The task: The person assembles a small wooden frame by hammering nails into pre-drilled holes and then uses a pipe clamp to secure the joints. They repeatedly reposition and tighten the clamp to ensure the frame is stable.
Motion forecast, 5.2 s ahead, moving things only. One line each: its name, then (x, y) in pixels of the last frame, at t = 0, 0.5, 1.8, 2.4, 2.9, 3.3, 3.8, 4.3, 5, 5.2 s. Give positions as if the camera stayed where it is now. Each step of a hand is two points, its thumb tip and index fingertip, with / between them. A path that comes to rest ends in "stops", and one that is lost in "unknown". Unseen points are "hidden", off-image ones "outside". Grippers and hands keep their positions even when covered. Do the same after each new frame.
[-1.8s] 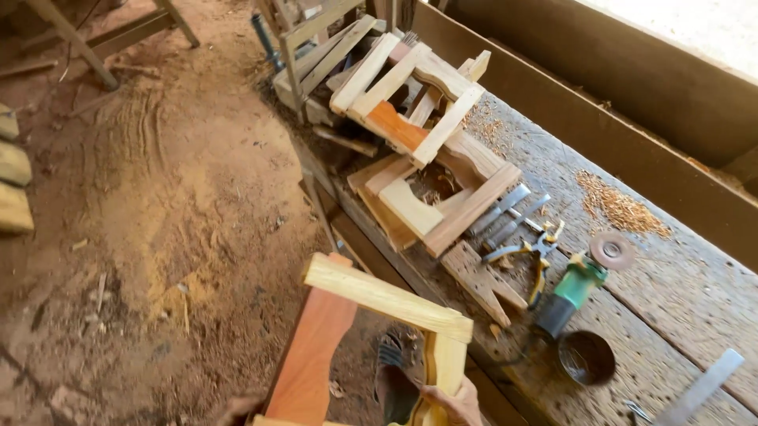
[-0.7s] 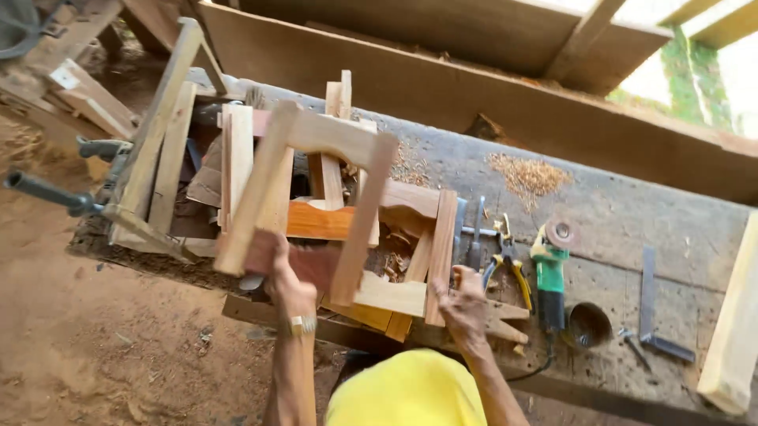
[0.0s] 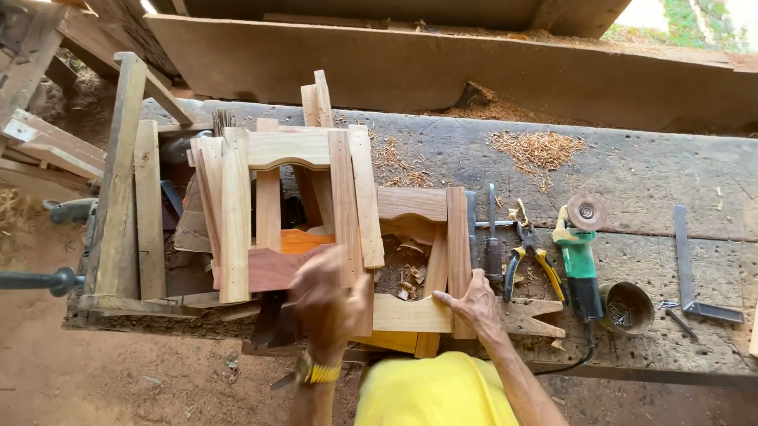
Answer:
wooden frame with a red rail: (290, 213) (205, 191) (205, 191) (205, 191) hidden hidden hidden hidden hidden hidden
brown wooden frame with one pale rail: (410, 260) (410, 260) (423, 277) (553, 329) (695, 390) outside outside outside outside outside
left hand: (349, 265)/(334, 250) (352, 304)/(344, 215) (394, 287)/(365, 285) (544, 328)/(537, 337) (745, 403)/(709, 368) outside outside outside outside outside
right hand: (436, 293)/(471, 275) (447, 286)/(477, 270) (454, 324)/(467, 303) (645, 399)/(646, 388) outside outside outside outside outside outside

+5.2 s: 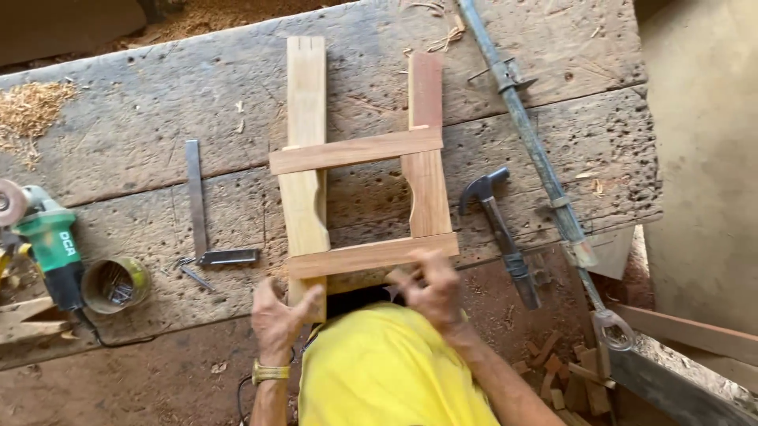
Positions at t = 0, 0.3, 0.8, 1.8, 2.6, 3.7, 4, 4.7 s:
brown wooden frame with one pale rail: (365, 201) (366, 196) (380, 183) (378, 179) (352, 152) (343, 149) (352, 143) (391, 110)
claw hammer: (502, 237) (502, 237) (502, 237) (502, 237) (502, 237) (501, 170) (502, 176) (536, 187)
long pale wooden plank: (307, 178) (358, 104) stops
left hand: (320, 288)/(282, 285) (327, 222)/(290, 225) (340, 202)/(305, 201) (371, 223)/(379, 234) (328, 111)/(327, 97) (386, 114)/(374, 88) (398, 113)/(386, 85) (456, 193)/(429, 173)
right hand: (391, 273)/(404, 259) (426, 260)/(449, 204) (437, 245)/(460, 197) (365, 122)/(365, 100) (374, 198)/(390, 204) (472, 177)/(492, 174) (477, 183)/(493, 182) (517, 208)/(520, 211)

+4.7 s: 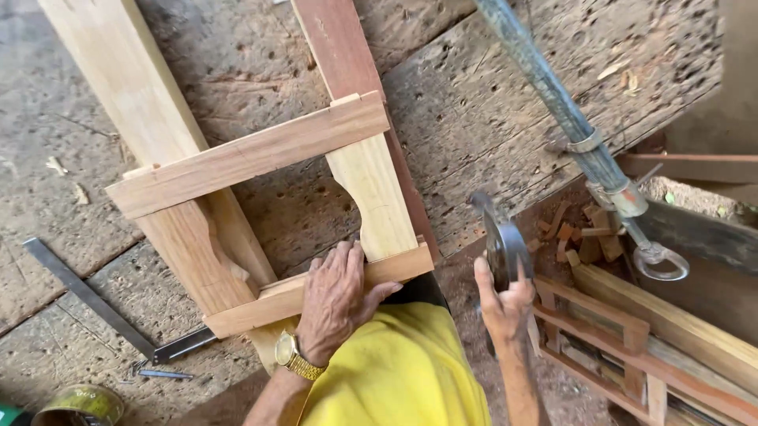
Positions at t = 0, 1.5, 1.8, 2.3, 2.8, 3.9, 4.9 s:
brown wooden frame with one pale rail: (275, 213) (297, 236) (297, 238) (296, 246) (289, 252) (276, 265) (263, 237)
claw hammer: (502, 266) (487, 249) stops
left hand: (401, 287)/(361, 255) (399, 284)/(374, 260) (395, 274)/(375, 256) (402, 290)/(369, 264) (398, 285)/(369, 263) (291, 226)/(238, 185) (308, 182)/(271, 149)
right hand: (483, 269)/(489, 264) (416, 233)/(418, 230) (420, 235)/(419, 232) (405, 262)/(415, 239) (397, 250)/(407, 240) (336, 310)/(372, 244) (361, 301)/(395, 251)

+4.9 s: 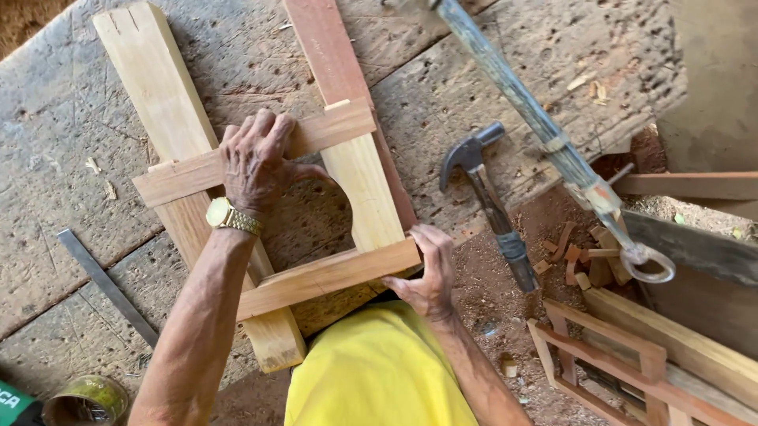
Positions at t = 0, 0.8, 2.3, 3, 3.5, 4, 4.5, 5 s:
brown wooden frame with one pale rail: (282, 208) (272, 242) stops
metal try square: (121, 303) (129, 298) (342, 205) (356, 194) (352, 201) (369, 173) (365, 177) (364, 176)
left hand: (326, 160)/(292, 126) (186, 311)/(176, 329) (310, 144)/(304, 119) (312, 129)/(312, 103) (309, 131)/(307, 110) (325, 109)/(318, 82) (367, 158)/(326, 73) (362, 158)/(331, 73)
right hand: (374, 278)/(408, 230) (374, 295)/(424, 245) (387, 247)/(388, 235) (427, 242)/(392, 235) (411, 245)/(419, 229) (390, 251)/(401, 231) stops

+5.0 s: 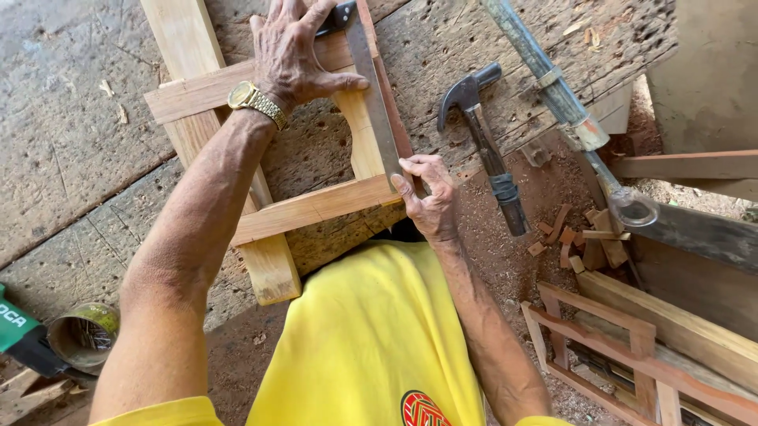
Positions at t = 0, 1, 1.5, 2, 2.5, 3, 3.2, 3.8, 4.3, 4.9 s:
metal try square: (371, 77) outside stops
long metal pipe clamp: (519, 35) (428, 170) (390, 219) (214, 405) (188, 368) (214, 278) (212, 262) (229, 253) (233, 242) (239, 264)
long pale wooden plank: (218, 124) (218, 124) (131, 250) (113, 257) stops
left hand: (369, 91)/outside (120, 350)/(52, 373) (217, 350)/(168, 357) (255, 375)/(285, 319) (272, 255)/(297, 273) (235, 117)/(258, 146) (240, 113)/(249, 145) (271, 164)/(239, 104) (281, 162)/(253, 126) (285, 192)/(300, 216)
right hand: (392, 180)/(402, 162) (445, 189)/(459, 177) (423, 225)/(441, 236) (337, 360)/(350, 322) (308, 340)/(320, 311) (286, 305)/(298, 281) (289, 292)/(300, 268) (280, 274)/(291, 243) (284, 268)/(294, 238) (283, 280)/(305, 246)

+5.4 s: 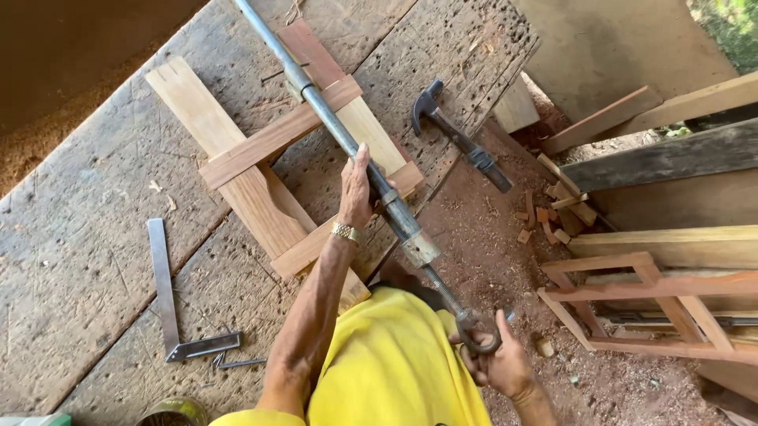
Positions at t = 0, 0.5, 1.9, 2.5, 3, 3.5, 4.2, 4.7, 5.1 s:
long metal pipe clamp: (353, 149) (348, 150) (344, 145) (342, 148) (335, 149) (338, 136) (338, 141) (337, 132) (344, 128)
left hand: (363, 146)/(370, 160) (359, 145)/(366, 156) (385, 162)/(368, 159) (390, 177)/(375, 163) (382, 175)/(369, 160) (368, 138)/(347, 148) (358, 135)/(350, 141) (362, 131)/(354, 139) (367, 130)/(359, 141)
right hand: (506, 309)/(456, 334) (460, 328)/(482, 334) (467, 327)/(473, 315) (465, 315)/(488, 300) (458, 314)/(465, 295) (459, 305)/(470, 293) (459, 312)/(464, 289) (462, 305)/(461, 296) (462, 306)/(476, 293)

